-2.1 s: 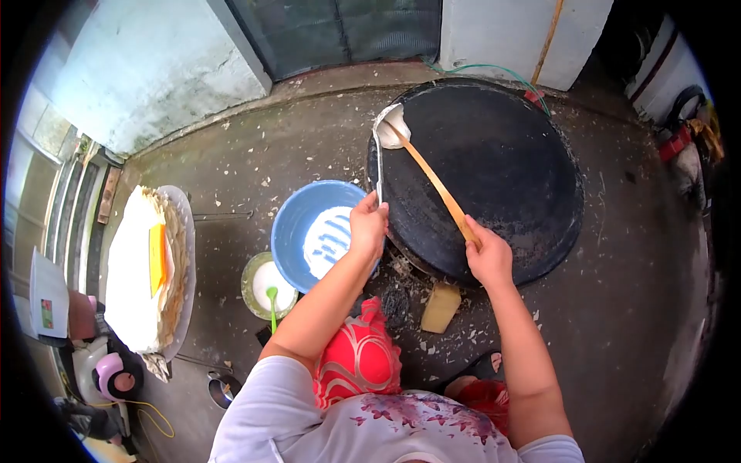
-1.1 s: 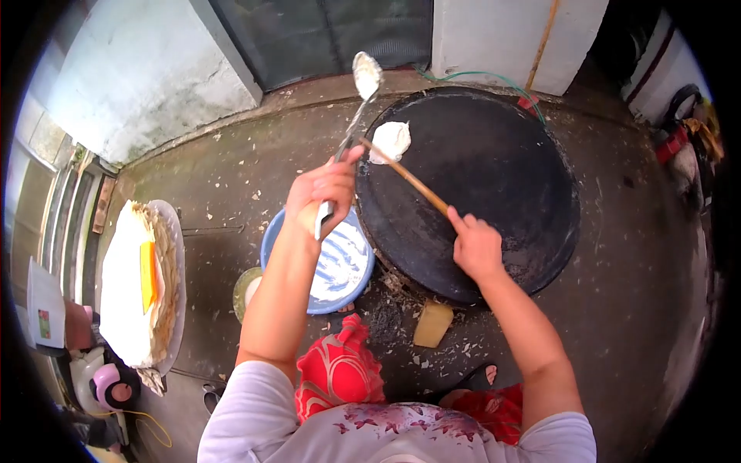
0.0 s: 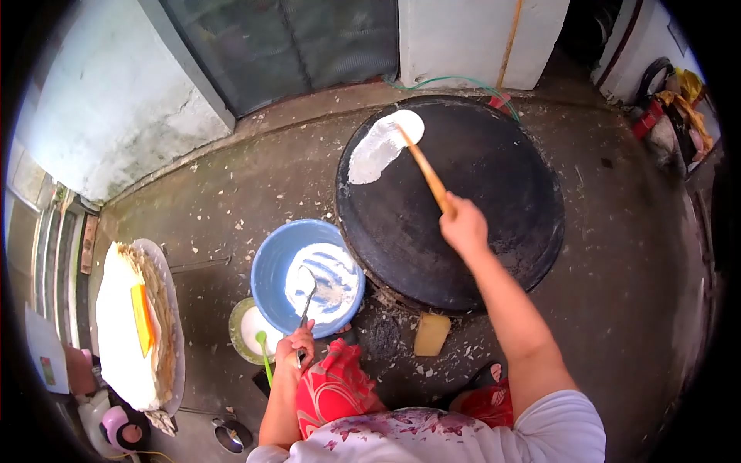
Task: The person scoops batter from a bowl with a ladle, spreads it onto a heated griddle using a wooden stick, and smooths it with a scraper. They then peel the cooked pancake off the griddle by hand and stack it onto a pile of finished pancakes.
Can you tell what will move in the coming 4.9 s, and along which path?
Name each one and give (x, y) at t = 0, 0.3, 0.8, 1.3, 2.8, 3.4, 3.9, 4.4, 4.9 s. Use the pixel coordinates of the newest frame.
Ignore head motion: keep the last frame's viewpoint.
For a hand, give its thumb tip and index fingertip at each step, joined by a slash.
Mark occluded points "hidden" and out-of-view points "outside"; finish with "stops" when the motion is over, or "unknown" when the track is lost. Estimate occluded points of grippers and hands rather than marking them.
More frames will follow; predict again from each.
metal ladle: (306, 310) (306, 312) (306, 312) (305, 309) (304, 309) (286, 308) (271, 317) (286, 319) (283, 321)
flat wooden spreading stick: (433, 183) (441, 176) (462, 170) (459, 185) (511, 185) (538, 214) (555, 201) (511, 195) (507, 193)
left hand: (298, 329)/(310, 322) (299, 331)/(308, 323) (301, 331)/(310, 323) (299, 329)/(309, 322) (296, 328)/(306, 324) (280, 324)/(291, 320) (265, 345)/(277, 335) (278, 343)/(294, 337) (276, 345)/(293, 341)
right hand: (448, 213)/(449, 191) (453, 208)/(455, 185) (474, 205)/(474, 180) (464, 222)/(475, 196) (509, 224)/(518, 199) (542, 252)/(543, 239) (558, 214)/(552, 206) (525, 216)/(521, 208) (514, 214)/(512, 206)

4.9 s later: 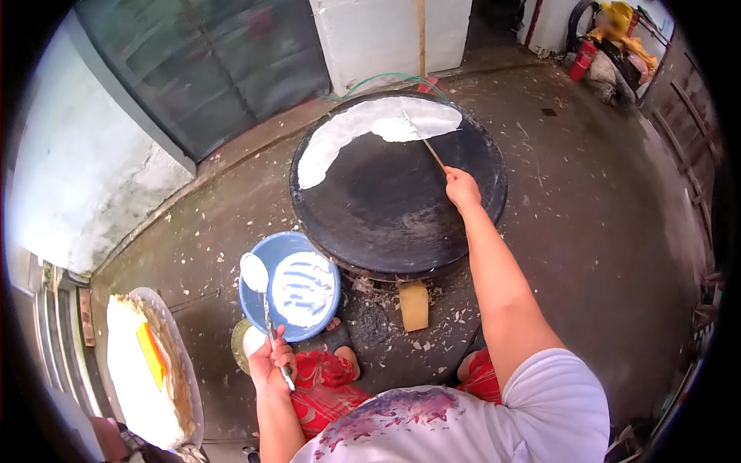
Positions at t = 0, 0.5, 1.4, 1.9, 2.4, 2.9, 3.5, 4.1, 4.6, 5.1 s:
metal ladle: (267, 313) (269, 314) (265, 319) (262, 322) (256, 328) (251, 334) (253, 338) (256, 339) (262, 339) (268, 335)
flat wooden spreading stick: (437, 159) (406, 177) (382, 200) (408, 205) (387, 257) (327, 266) (331, 275) (355, 308) (417, 278) (464, 268)
right hand: (448, 174)/(446, 169) (425, 191)/(422, 185) (403, 213)/(398, 204) (427, 227)/(423, 217) (414, 313)/(412, 292) (330, 294)/(335, 261) (331, 301)/(337, 270) (362, 325)/(361, 295) (426, 312)/(424, 282) (468, 295)/(468, 273)

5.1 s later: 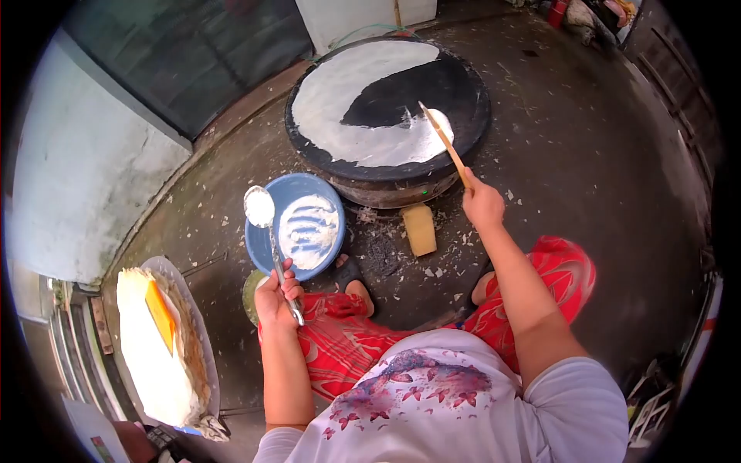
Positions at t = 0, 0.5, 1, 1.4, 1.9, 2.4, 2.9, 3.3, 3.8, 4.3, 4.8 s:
metal ladle: (274, 250) (285, 237) (295, 222) (302, 208) (310, 198) (312, 191) (308, 201) (297, 214) (291, 219) (290, 224) (288, 226)
flat wooden spreading stick: (460, 167) (452, 170) (485, 153) (490, 130) (493, 85) (470, 67) (464, 90) (449, 98) (459, 100) (405, 113) (429, 122)
left hand: (271, 269)/(287, 261) (282, 256)/(296, 247) (291, 240)/(306, 231) (297, 227)/(313, 217) (305, 219)/(320, 209) (308, 210)/(322, 201) (303, 222)/(318, 212) (292, 238)/(309, 228) (289, 244)/(306, 235) (287, 247)/(304, 238) (286, 250)/(302, 240)
right hand: (469, 194)/(465, 172) (468, 189)/(462, 171) (510, 167)/(497, 151) (516, 144)/(504, 130) (508, 96)/(496, 85) (482, 76)/(472, 66) (472, 100)/(468, 94) (463, 111)/(458, 108) (468, 109)/(463, 104) (429, 120)/(421, 115) (438, 125)/(429, 118)

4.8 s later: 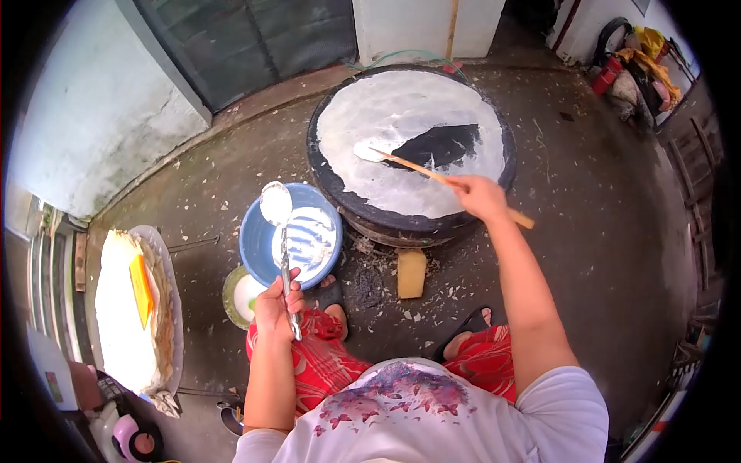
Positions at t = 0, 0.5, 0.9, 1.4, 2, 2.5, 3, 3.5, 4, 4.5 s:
metal ladle: (285, 253) (284, 259) (289, 256) (294, 253) (298, 254) (297, 258) (292, 263) (294, 264) (304, 263) (335, 260)
flat wooden spreading stick: (452, 183) (442, 187) (459, 187) (455, 197) (496, 187) (496, 191) (461, 211) (444, 234) (492, 231) (503, 228)
right hand: (459, 189)/(452, 178) (446, 214)/(444, 194) (461, 211)/(463, 192) (464, 224)/(465, 204) (506, 200)/(499, 197) (498, 210)/(497, 203) (464, 237)/(461, 216) (454, 258)/(449, 237) (494, 260)/(500, 238) (510, 242)/(506, 232)

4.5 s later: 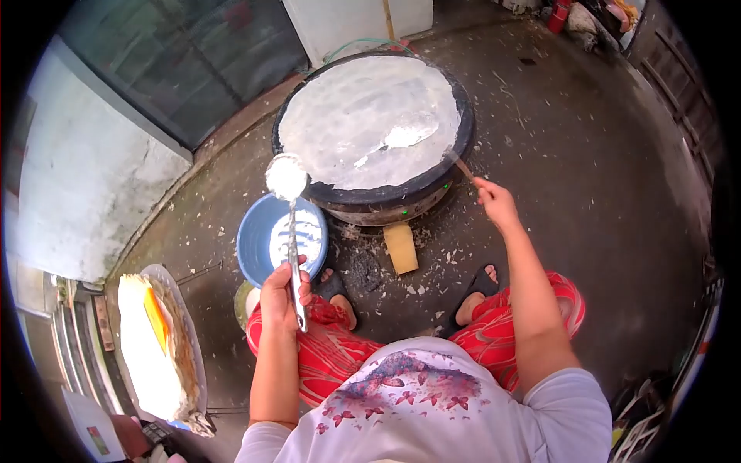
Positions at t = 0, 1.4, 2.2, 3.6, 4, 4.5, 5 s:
metal ladle: (292, 235) (254, 215) (291, 276) stops
flat wooden spreading stick: (470, 176) (383, 222) (297, 251) (246, 300) (241, 292) (247, 298) (247, 288)
green silicone spatula: hidden hidden (265, 331) (255, 324) (254, 323) (251, 329) (251, 319)
left hand: (284, 264)/(301, 259) (241, 246)/(263, 230) (287, 292)/(297, 292) (266, 334)/(273, 337) (265, 336)/(268, 338) (264, 343)/(267, 347) (263, 315)/(256, 317)
right hand: (481, 188)/(475, 179) (400, 238)/(394, 231) (351, 277)/(344, 250) (274, 284)/(268, 283) (272, 280)/(266, 280) (280, 284)/(273, 282) (271, 308)/(264, 284)

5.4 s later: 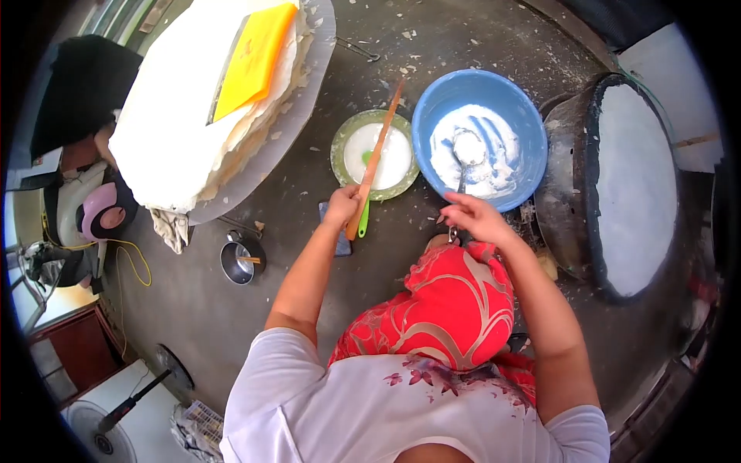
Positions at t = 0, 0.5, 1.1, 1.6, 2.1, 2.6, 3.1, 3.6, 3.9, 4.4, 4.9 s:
metal ladle: (461, 183) (461, 183) (461, 183) (458, 171) (459, 177) (454, 173) (444, 179) (445, 173) (446, 176) (431, 169) (374, 182)
flat wooden spreading stick: (374, 163) (351, 171) (349, 165) stops
green silicone spatula: (366, 197) (366, 197) (412, 190) (490, 170) (478, 170) (482, 174) (526, 162) (501, 175) (515, 167) (512, 173) (496, 170)
left hand: (355, 197)/(358, 186) (365, 203)/(358, 208) (427, 226)/(428, 224) (452, 173)/(463, 183) (461, 197)/(463, 203) (451, 198)/(455, 199) (425, 206)/(432, 209) (399, 221)/(414, 192) (390, 211)/(411, 189) (393, 222)/(403, 196) (377, 217)/(383, 213)
right hand: (450, 213)/(445, 196) (480, 254)/(480, 228) (448, 207)/(444, 195) (509, 196)/(504, 182) (489, 189)/(483, 177) (496, 210)/(492, 192) (534, 204)/(533, 184) (527, 215)/(526, 198) (531, 208)/(531, 190) (519, 215)/(519, 201) (502, 196)/(495, 199)

